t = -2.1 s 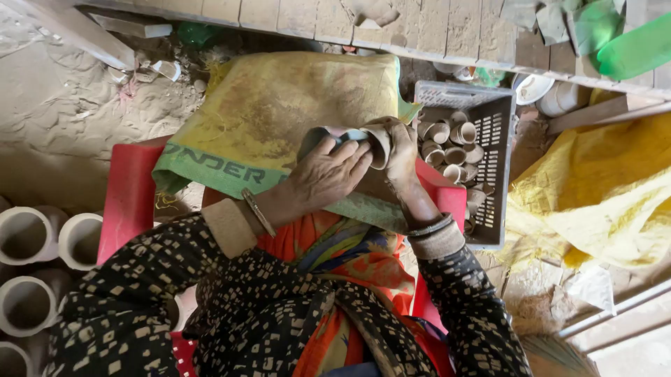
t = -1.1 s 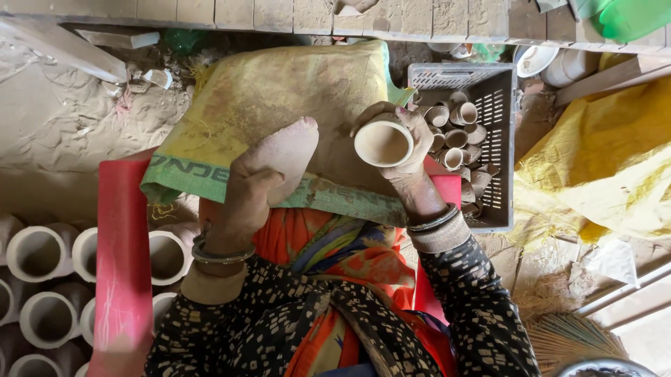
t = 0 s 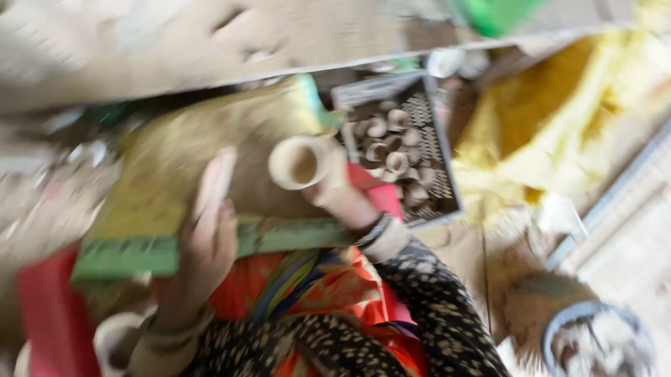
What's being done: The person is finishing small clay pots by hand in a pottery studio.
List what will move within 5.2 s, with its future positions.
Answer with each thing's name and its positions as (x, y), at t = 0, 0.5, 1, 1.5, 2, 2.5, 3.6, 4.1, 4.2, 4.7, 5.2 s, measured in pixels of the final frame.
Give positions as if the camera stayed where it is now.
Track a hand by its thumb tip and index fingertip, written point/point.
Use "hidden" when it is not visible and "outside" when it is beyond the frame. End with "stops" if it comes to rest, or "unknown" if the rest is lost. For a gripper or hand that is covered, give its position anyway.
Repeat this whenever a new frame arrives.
small clay pot: (299, 162) (257, 187) (249, 190) (251, 195) (260, 198) (241, 201) (232, 201) (243, 202) (244, 204) (243, 196) (241, 210)
piece of sandpaper: (215, 188) (241, 199) (239, 206) (235, 212) (228, 231) (229, 232) (219, 231) (201, 199) (209, 208) (236, 220) (204, 200)
left hand: (228, 209)/(229, 183) (266, 223)/(268, 192) (264, 229)/(258, 198) (247, 227)/(251, 204) (252, 233)/(252, 214) (241, 220)/(255, 207) (252, 225)/(250, 203) (237, 229)/(248, 208) (242, 231)/(251, 210) (250, 219)/(251, 210) (225, 229)/(242, 214)
right hand: (318, 137)/(283, 152) (256, 173)/(252, 173) (242, 184)/(240, 180) (245, 186)/(245, 182) (252, 184)/(253, 178) (237, 187)/(238, 179) (229, 188)/(234, 192) (245, 176)/(238, 201) (243, 180)/(246, 210) (235, 196)/(234, 175) (239, 181)/(230, 203)

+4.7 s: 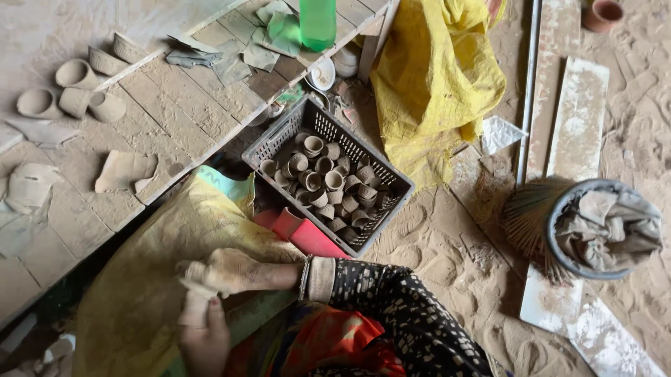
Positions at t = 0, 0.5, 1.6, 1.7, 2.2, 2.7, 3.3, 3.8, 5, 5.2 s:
small clay pot: (201, 282) (211, 293) (175, 291) (175, 283) (248, 219) (258, 212) (266, 198) (253, 210) (250, 219) (245, 220)
piece of sandpaper: (196, 308) (169, 305) (146, 301) (153, 313) (158, 283) (187, 281) (205, 278) (206, 279) (222, 253) (226, 251)
left hand: (209, 300)/(206, 291) (202, 318)/(210, 297) (170, 323)/(158, 286) (157, 320)/(145, 279) (133, 311)/(134, 270) (167, 303)/(173, 275) (164, 300)/(183, 269) (177, 295)/(191, 267) (265, 258)/(248, 230) (267, 251)/(248, 228)
right hand: (190, 286)/(186, 268) (193, 270)/(199, 292) (193, 296)/(166, 280) (194, 299)/(167, 280) (248, 228)/(235, 213) (254, 182)/(232, 207) (252, 176)/(237, 205) (250, 183)/(232, 199) (246, 191)/(231, 206) (238, 205)/(230, 213)

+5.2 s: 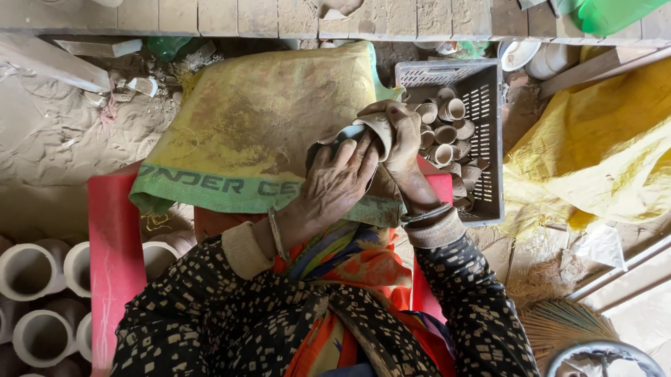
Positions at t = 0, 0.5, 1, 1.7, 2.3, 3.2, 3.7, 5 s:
small clay pot: (377, 133) (366, 142) (356, 142) (353, 142) (360, 141) (395, 123) (348, 141) hidden
piece of sandpaper: (338, 143) (350, 147) (343, 152) (326, 145) (344, 166) (287, 144) (298, 142) (324, 153)
left hand: (367, 173)/(375, 142) (351, 170)/(369, 149) (340, 179)/(361, 155) (346, 170)/(361, 152) (342, 179)/(360, 155) (281, 156)/(286, 144) (339, 165)/(328, 118) (376, 181)/(380, 141)
right hand: (388, 116)/(369, 115) (384, 115)/(360, 120) (375, 117)/(350, 125) (367, 121)/(350, 124) (379, 114)/(358, 119) (426, 102)/(382, 98) (363, 114)/(339, 121) (353, 145)/(346, 145)

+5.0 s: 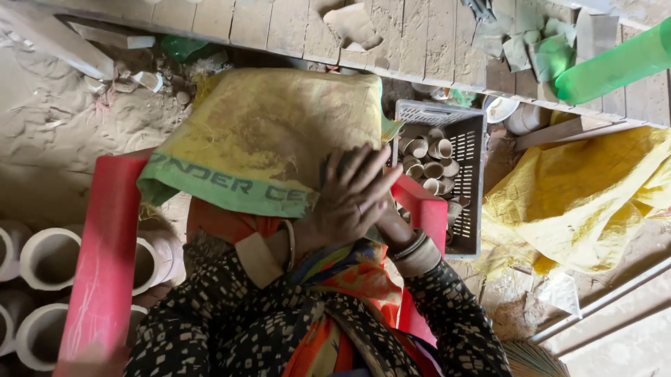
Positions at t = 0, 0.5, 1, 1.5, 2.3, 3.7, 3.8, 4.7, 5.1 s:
small clay pot: hidden hidden (373, 171) (361, 166) (364, 180) (311, 185) (307, 186) (395, 164) (371, 161)
piece of sandpaper: (338, 170) (335, 159) (308, 143) (315, 150) (328, 156) (377, 163) (361, 143) (329, 143) (334, 141)
left hand: (381, 201)/(391, 166) (354, 165)/(358, 131) (294, 139)/(308, 107) (284, 138)/(324, 121) (357, 178)/(365, 135) (388, 203)/(415, 169) (373, 167)/(387, 128) (314, 137)/(330, 108) (327, 144)/(349, 107)
right hand: (356, 169)/(347, 168) (350, 167)/(348, 156) (393, 151)/(368, 146) (383, 147)/(355, 142) (374, 168)/(359, 163) (319, 166)/(305, 176) (335, 161)/(315, 175) (412, 146)/(379, 148) (403, 145)/(364, 145)

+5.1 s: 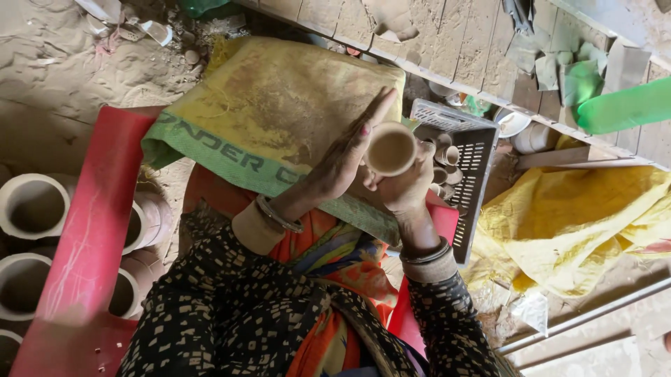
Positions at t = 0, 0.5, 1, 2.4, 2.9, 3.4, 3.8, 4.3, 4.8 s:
small clay pot: (390, 150) (386, 164) (383, 176) (413, 130) (423, 135) (383, 134) (382, 140) (384, 149) (381, 150)
piece of sandpaper: (367, 124) (356, 119) (365, 115) (331, 115) (337, 117) (352, 125) (351, 123) (344, 132) (339, 133)
left hand: (362, 127)/(388, 89) (370, 141)/(387, 92) (401, 144)/(422, 111) (317, 108)/(336, 79) (324, 112)/(343, 83) (347, 119)/(367, 101) (362, 145)/(376, 107) (373, 165)/(380, 122) (376, 168)/(381, 125)
right hand: (428, 139)/(386, 131) (415, 142)/(387, 135) (401, 151)/(387, 136) (421, 134)/(397, 132) (425, 136)/(405, 138) (384, 149)/(381, 133) (374, 161)/(380, 142) (371, 164)/(375, 145) (379, 163)/(372, 148)

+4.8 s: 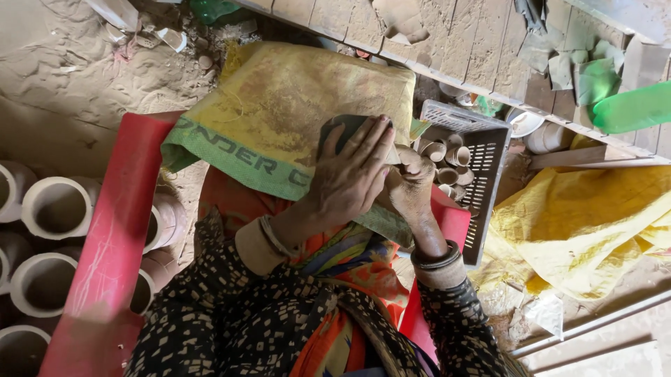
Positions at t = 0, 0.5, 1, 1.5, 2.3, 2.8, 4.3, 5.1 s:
small clay pot: (390, 155) (383, 157) (374, 151) (360, 168) (393, 117) (320, 14) outside hidden
piece of sandpaper: (348, 137) (342, 143) (346, 140) (361, 116) (238, 60) (267, 94) (291, 168) hidden
left hand: (385, 172)/(390, 130) (378, 166)/(378, 131) (350, 138)/(365, 119) (391, 154)/(382, 116) (233, 37)/(247, 33) (242, 73)/(259, 84) (267, 183)/(273, 180) unknown
right hand: (388, 168)/(381, 152) (381, 170)/(373, 157) (366, 178)/(372, 159) (366, 178)/(359, 168) (391, 135)/(392, 129) (326, 33)/(324, 26) outside outside

